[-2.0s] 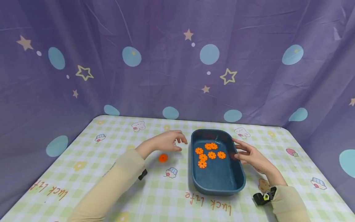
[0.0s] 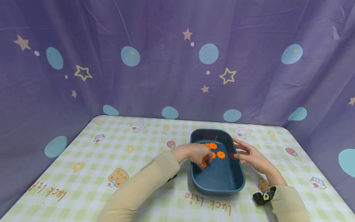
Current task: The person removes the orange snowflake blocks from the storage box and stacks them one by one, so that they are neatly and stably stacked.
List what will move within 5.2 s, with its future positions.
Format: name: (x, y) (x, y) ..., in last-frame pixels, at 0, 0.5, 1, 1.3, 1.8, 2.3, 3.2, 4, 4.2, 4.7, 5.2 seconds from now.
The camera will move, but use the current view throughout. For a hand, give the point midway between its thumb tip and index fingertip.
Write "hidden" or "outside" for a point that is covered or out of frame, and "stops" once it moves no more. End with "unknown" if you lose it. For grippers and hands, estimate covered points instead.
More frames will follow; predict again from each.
orange snowflake block: (204, 165) (203, 165) (203, 166) (204, 165) (206, 164) (208, 162) (197, 153) (177, 150) (173, 151) (165, 154) (163, 157)
left hand: (203, 167) (201, 168) (201, 167) (202, 167) (203, 166) (204, 164) (195, 155) (175, 152) (171, 153) (164, 156) (161, 158)

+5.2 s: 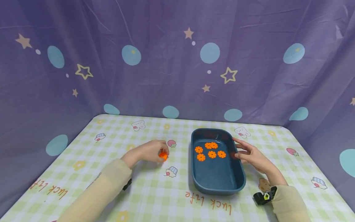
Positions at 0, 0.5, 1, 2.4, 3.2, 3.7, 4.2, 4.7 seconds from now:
orange snowflake block: (222, 154) (222, 154) (222, 154) (222, 154) (222, 154) (222, 154) (220, 159) (219, 161)
left hand: (162, 158) (161, 159) (162, 159) (195, 149) (217, 156) (220, 157) (218, 161) (217, 163)

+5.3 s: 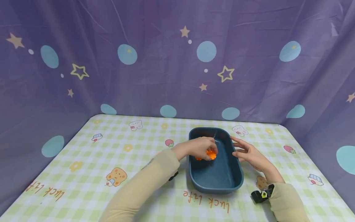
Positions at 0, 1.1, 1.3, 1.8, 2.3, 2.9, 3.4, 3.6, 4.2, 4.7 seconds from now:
orange snowflake block: (211, 155) (182, 148) (176, 150) (163, 154) (161, 156) stops
left hand: (209, 157) (180, 149) (174, 152) (162, 157) (159, 158) (159, 158) (162, 151) (169, 149) (191, 149) (206, 155)

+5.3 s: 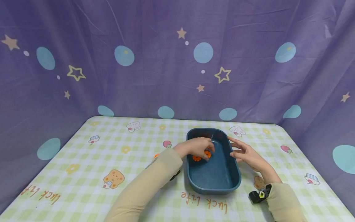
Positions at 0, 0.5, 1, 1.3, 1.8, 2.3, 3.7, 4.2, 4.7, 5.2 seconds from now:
orange snowflake block: (207, 154) (208, 154) (207, 155) (207, 156) (207, 158) (207, 158) (204, 152) (195, 149) (183, 149) (172, 151)
left hand: (207, 157) (207, 158) (205, 158) (205, 159) (205, 159) (204, 159) (202, 154) (193, 152) (180, 151) (169, 153)

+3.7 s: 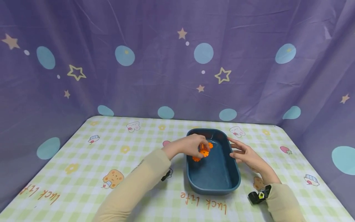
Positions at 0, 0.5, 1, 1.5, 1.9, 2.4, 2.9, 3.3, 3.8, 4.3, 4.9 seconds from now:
orange snowflake block: (204, 152) (195, 150) (183, 149) (171, 151) (165, 153) (159, 156) stops
left hand: (202, 155) (192, 152) (180, 151) (169, 153) (162, 155) (157, 158) (156, 159) (156, 159) (157, 156) (168, 152) (190, 152)

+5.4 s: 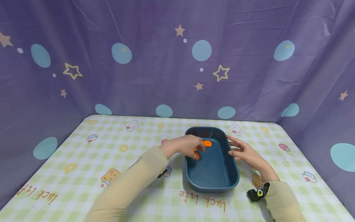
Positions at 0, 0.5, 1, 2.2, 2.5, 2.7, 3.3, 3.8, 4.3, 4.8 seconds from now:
orange snowflake block: (196, 155) (197, 156) (197, 158) (200, 155) (199, 152) (197, 151) (189, 149) (177, 148) (167, 151) (159, 154)
left hand: (197, 157) (196, 159) (194, 159) (197, 157) (196, 155) (195, 153) (186, 151) (175, 151) (165, 154) (158, 156)

